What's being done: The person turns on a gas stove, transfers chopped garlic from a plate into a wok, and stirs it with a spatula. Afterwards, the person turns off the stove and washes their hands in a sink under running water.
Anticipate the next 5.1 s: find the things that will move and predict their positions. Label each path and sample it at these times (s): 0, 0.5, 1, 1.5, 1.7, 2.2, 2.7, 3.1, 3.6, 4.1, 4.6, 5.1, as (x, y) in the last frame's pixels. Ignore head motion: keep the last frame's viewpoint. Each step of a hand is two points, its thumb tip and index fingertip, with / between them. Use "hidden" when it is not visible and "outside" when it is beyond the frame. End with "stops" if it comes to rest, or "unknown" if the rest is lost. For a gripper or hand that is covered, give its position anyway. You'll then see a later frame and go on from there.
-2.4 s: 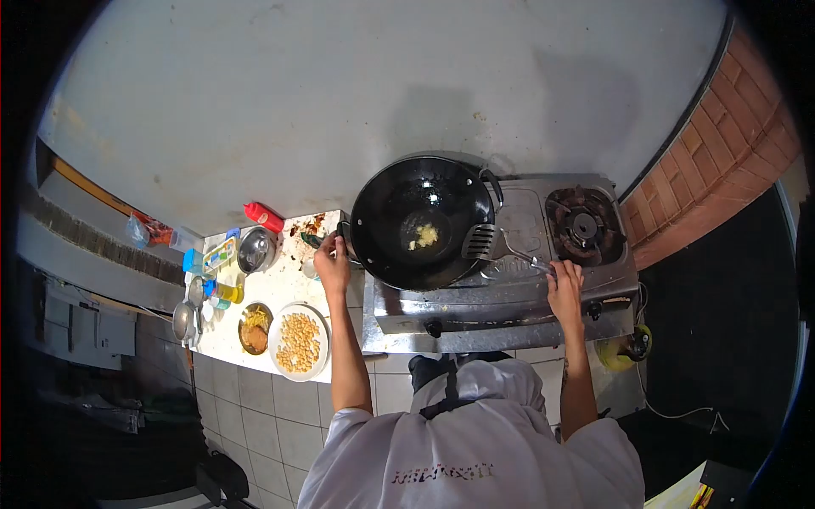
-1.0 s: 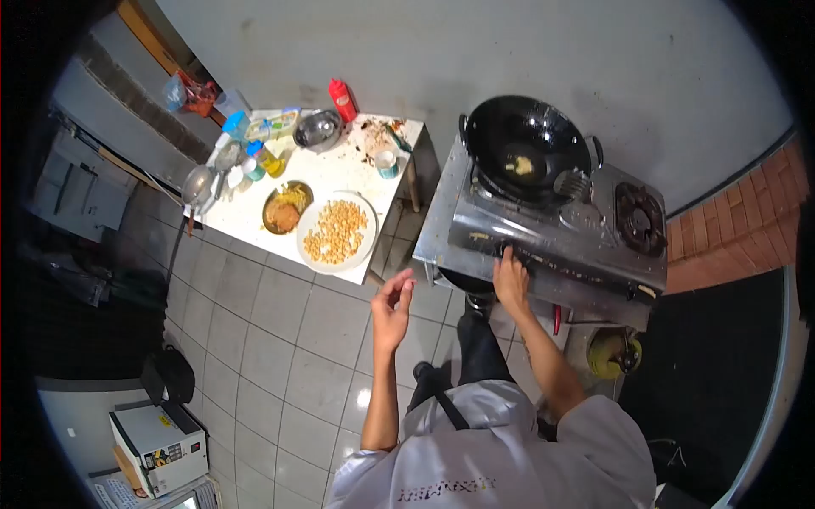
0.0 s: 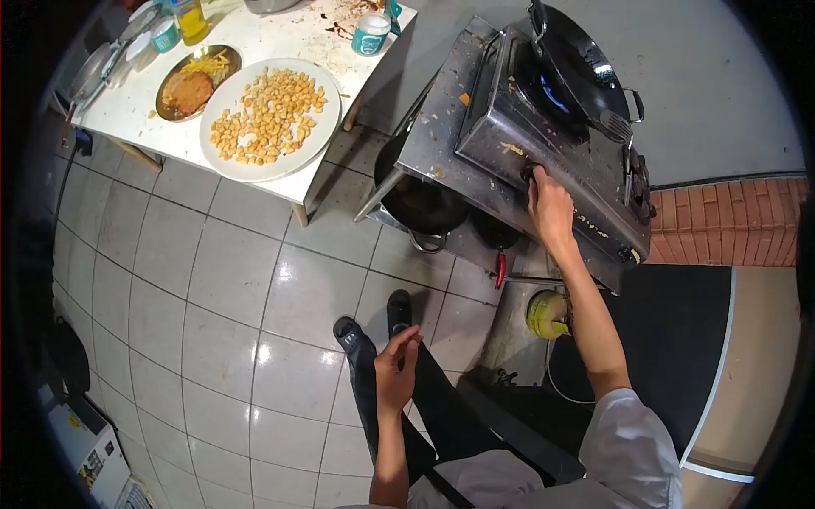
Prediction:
left hand: (416, 343)/(416, 329) (362, 345)/(363, 328) (214, 235)/(236, 221) (68, 194)/(77, 189) (46, 205)/(50, 201) unknown
right hand: (533, 183)/(539, 178) (502, 247)/(517, 233) (330, 232)/(334, 217) (115, 151)/(116, 150) (80, 166)/(81, 164) unknown

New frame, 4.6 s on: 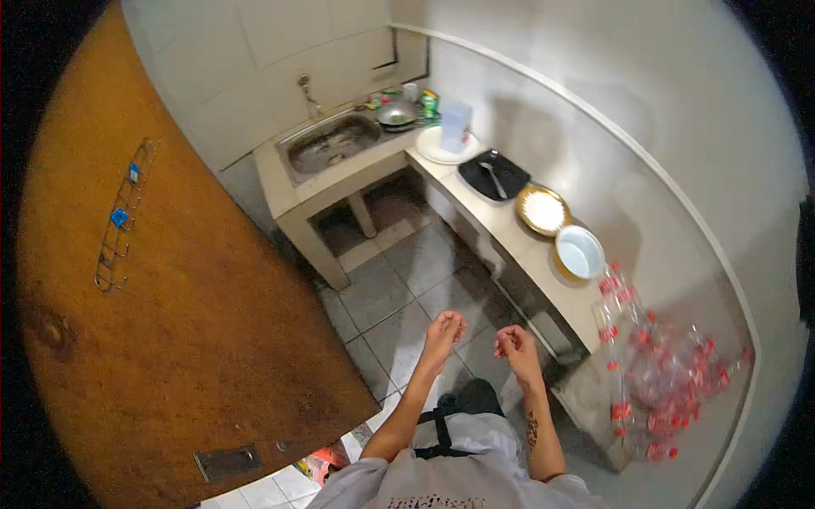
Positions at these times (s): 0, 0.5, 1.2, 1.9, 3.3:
left hand: (454, 313)/(459, 316) (390, 210)/(399, 217) (335, 138)/(341, 143) (320, 137)/(325, 140) (328, 131)/(334, 133)
right hand: (501, 334)/(497, 336) (434, 212)/(432, 215) (375, 138)/(375, 143) (310, 78)/(312, 81) (321, 127)/(321, 130)

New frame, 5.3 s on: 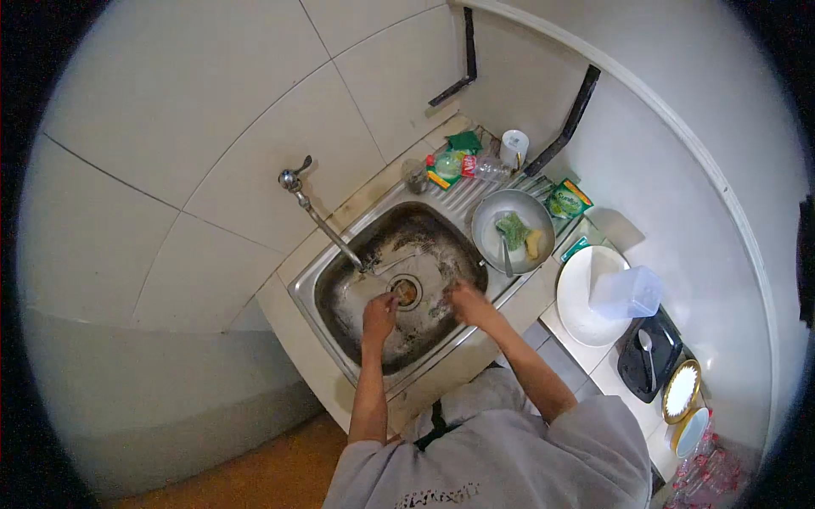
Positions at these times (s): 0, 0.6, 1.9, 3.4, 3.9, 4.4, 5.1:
left hand: (399, 297)/(395, 295) (368, 255)/(380, 267) (378, 271)/(383, 279) (335, 297)/(354, 294) (394, 333)/(398, 320) (589, 386)/(592, 376) outside
right hand: (456, 298)/(457, 292) (440, 289)/(437, 292) (298, 182)/(297, 166) (418, 292)/(413, 285) (578, 412)/(561, 389) (597, 440)/(600, 431) outside

